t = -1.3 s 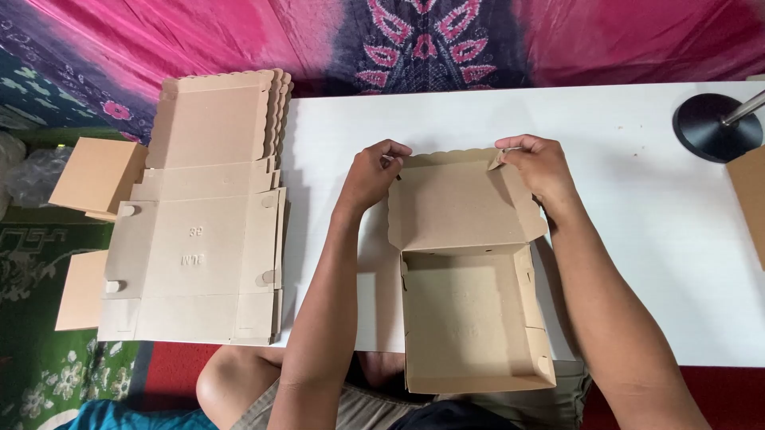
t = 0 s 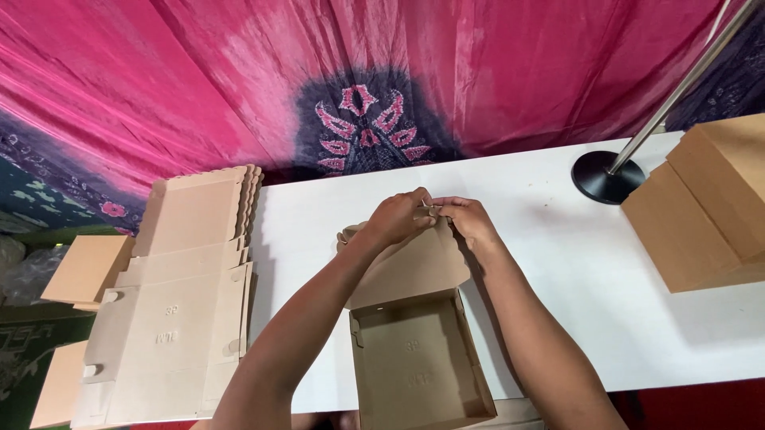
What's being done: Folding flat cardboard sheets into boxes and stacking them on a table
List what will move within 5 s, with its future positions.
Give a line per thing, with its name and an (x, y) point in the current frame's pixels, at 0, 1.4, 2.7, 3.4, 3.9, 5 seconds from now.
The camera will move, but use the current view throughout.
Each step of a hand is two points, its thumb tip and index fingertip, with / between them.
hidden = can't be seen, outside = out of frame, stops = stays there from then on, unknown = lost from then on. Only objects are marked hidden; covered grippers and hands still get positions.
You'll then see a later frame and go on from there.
brown cardboard box with scalloped lid: (412, 313) (412, 323) (424, 317) stops
left hand: (428, 224)/(429, 207) (421, 225)/(426, 220) (335, 242)/(340, 249) (336, 235)/(336, 246) (347, 234)/(347, 245) (340, 235)/(346, 245)
right hand: (438, 213)/(432, 202) (436, 217)/(431, 209) (348, 233)/(342, 232) (353, 237)/(345, 225) (357, 238)/(344, 225) (348, 237)/(342, 229)

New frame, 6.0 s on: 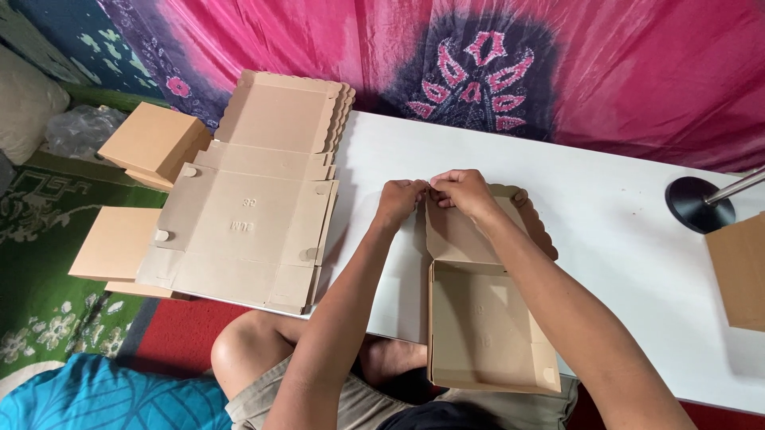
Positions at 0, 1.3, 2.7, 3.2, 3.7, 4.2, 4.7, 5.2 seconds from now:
brown cardboard box with scalloped lid: (488, 289) (486, 286) (482, 282) (470, 276) (473, 268) (493, 242) (490, 269) (485, 286)
left hand: (422, 185)/(425, 195) (421, 183)/(424, 188) (442, 180)/(431, 182) (425, 182)/(423, 186) (427, 173)/(429, 180) (450, 150)/(446, 129) (427, 235)/(434, 215) (400, 265)/(421, 230)
right hand: (435, 185)/(432, 183) (441, 192)/(435, 185) (521, 194)/(531, 199) (526, 194)/(524, 198) (528, 187)/(526, 187) (573, 168)/(577, 135) (558, 252)/(552, 239) (573, 296)/(557, 260)

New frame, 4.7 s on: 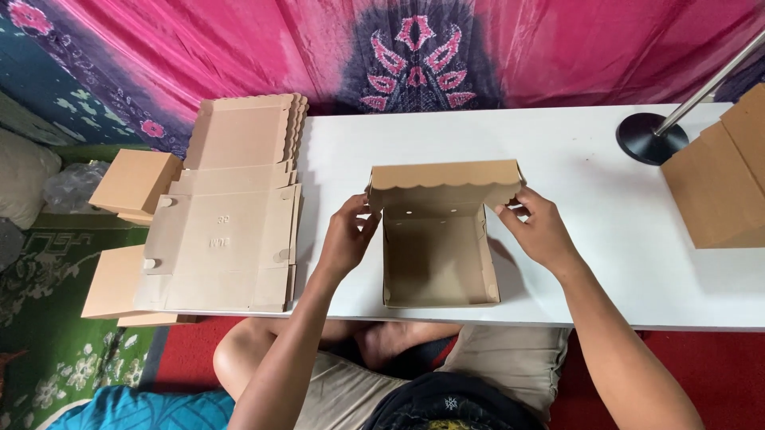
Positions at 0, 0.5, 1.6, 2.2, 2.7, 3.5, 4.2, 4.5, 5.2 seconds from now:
brown cardboard box with scalloped lid: (442, 236) (438, 252) (436, 254) (441, 251) (439, 251) (444, 245) (444, 246) (443, 246) (451, 243)
left hand: (377, 216)/(381, 197) (355, 248)/(368, 212) (395, 309)/(389, 271) (391, 302)/(388, 296) (392, 288)/(380, 278) (393, 296)/(389, 293) (391, 285)/(394, 294) (399, 281)/(392, 287) (398, 287)/(398, 276)
right hand: (497, 208)/(492, 196) (519, 245)/(498, 215) (493, 306)/(488, 274) (477, 314)/(486, 274) (472, 313)/(486, 273) (482, 307)/(496, 272) (473, 308)/(488, 268) (475, 309)/(489, 269) (487, 299)/(498, 257)

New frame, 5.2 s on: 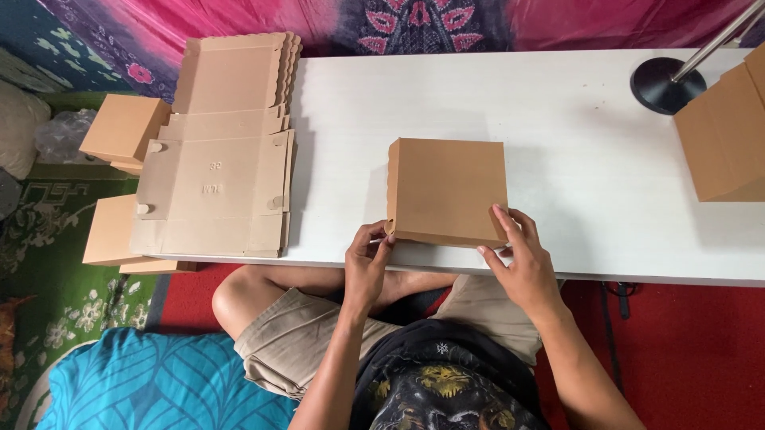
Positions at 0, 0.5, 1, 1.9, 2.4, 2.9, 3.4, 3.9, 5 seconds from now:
left hand: (393, 236)/(393, 225) (389, 241)/(390, 238) (384, 240)/(390, 237) (433, 169)/(430, 147) (421, 172)/(404, 142) (408, 164)/(398, 149) (433, 160)/(419, 134) (409, 159)/(390, 139) (407, 170)/(392, 145)
right hand: (482, 248)/(495, 205) (481, 246)/(489, 206) (483, 245)/(485, 209) (459, 180)/(470, 146) (466, 172)/(492, 139) (484, 166)/(492, 145) (457, 153)/(479, 125) (486, 154)/(498, 126) (485, 168)/(500, 140)

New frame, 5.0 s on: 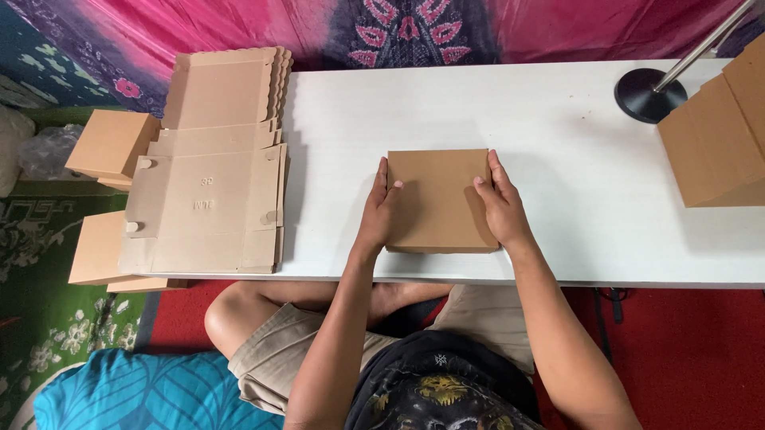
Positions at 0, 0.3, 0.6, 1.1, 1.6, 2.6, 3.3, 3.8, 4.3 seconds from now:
left hand: (401, 183)/(385, 159) (384, 173)/(381, 162) (416, 260)/(385, 201) (403, 252)/(401, 222) (389, 255)/(391, 225) (390, 253)/(396, 237) (354, 200)/(359, 179) (382, 170)/(384, 154) (383, 176)/(385, 157)
right hand: (478, 180)/(492, 152) (491, 175)/(490, 158) (479, 248)/(504, 197) (470, 252)/(489, 213) (483, 253)/(496, 221) (489, 251)/(490, 236) (520, 209)/(522, 186) (494, 171)/(491, 154) (491, 179)/(485, 158)

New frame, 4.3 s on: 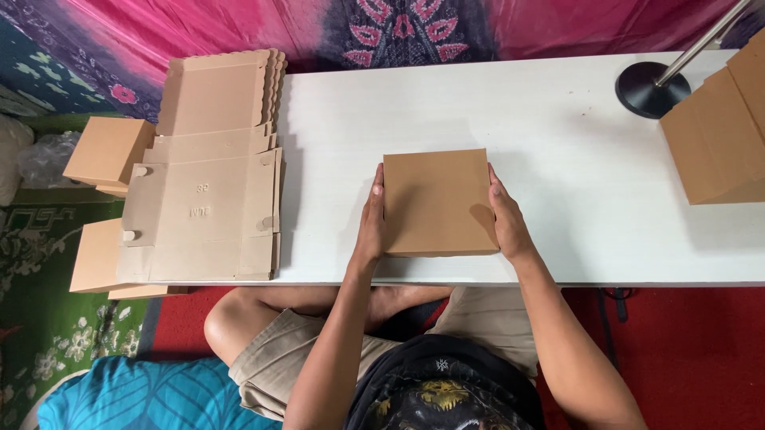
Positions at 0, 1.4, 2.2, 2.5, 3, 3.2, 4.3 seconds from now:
brown cardboard box with scalloped lid: (438, 202) (433, 209) (435, 204) (436, 201) (436, 184) (438, 191) (446, 200)
left hand: (378, 184)/(381, 163) (387, 229)/(371, 194) (365, 197)/(378, 180) (361, 184)/(375, 174) (380, 211)/(373, 189) (377, 225)/(369, 214) (386, 231)/(368, 190)
right hand: (488, 184)/(482, 162) (483, 228)/(496, 188) (475, 195)/(475, 182) (493, 190)/(481, 178) (482, 217)/(494, 189) (478, 217)/(495, 203) (496, 221)/(488, 194)

